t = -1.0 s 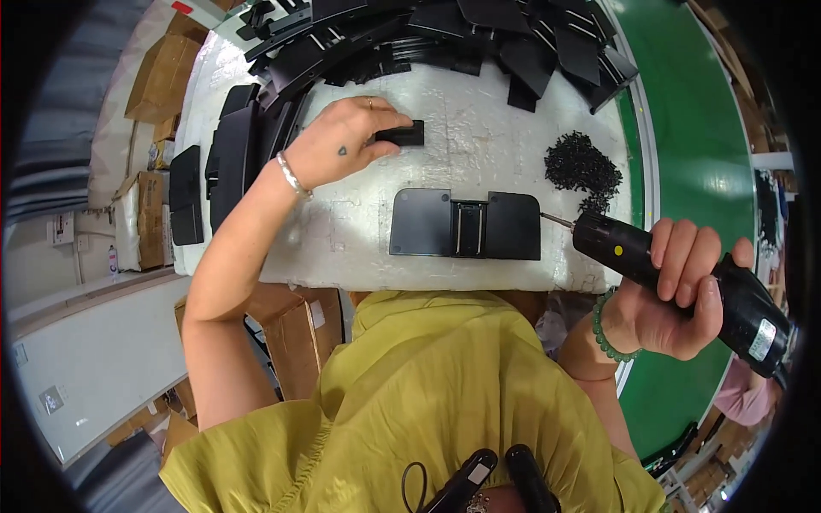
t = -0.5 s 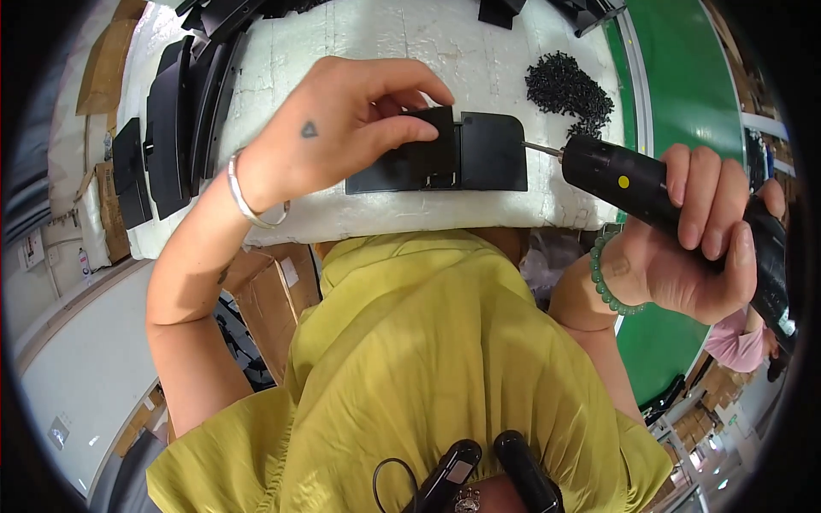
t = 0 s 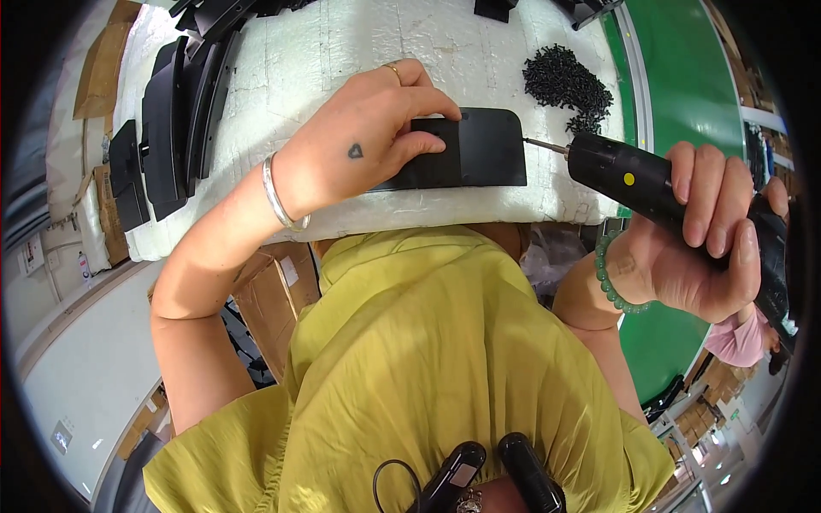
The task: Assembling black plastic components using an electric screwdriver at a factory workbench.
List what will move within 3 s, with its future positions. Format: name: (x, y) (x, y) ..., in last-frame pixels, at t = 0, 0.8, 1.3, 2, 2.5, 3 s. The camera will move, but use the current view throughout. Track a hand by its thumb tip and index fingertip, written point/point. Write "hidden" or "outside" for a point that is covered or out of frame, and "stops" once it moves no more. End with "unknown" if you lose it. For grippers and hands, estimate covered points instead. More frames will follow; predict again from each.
black electric screwdriver: (673, 205) (746, 234) (640, 124) (652, 101) (648, 110) (633, 99)
small black plastic cover piece: (435, 151) (428, 133) (457, 129) (462, 130) (474, 133) (468, 134)
left hand: (432, 142)/(455, 112) (452, 150)/(439, 106) (463, 138)/(458, 98) (468, 141)/(460, 108) (478, 143)/(470, 104) (473, 142)/(464, 106)
right hand: (745, 243)/(774, 201) (699, 226)/(746, 149) (622, 105)/outside (489, 76)/(537, 10) (547, 80)/outside (521, 61)/outside

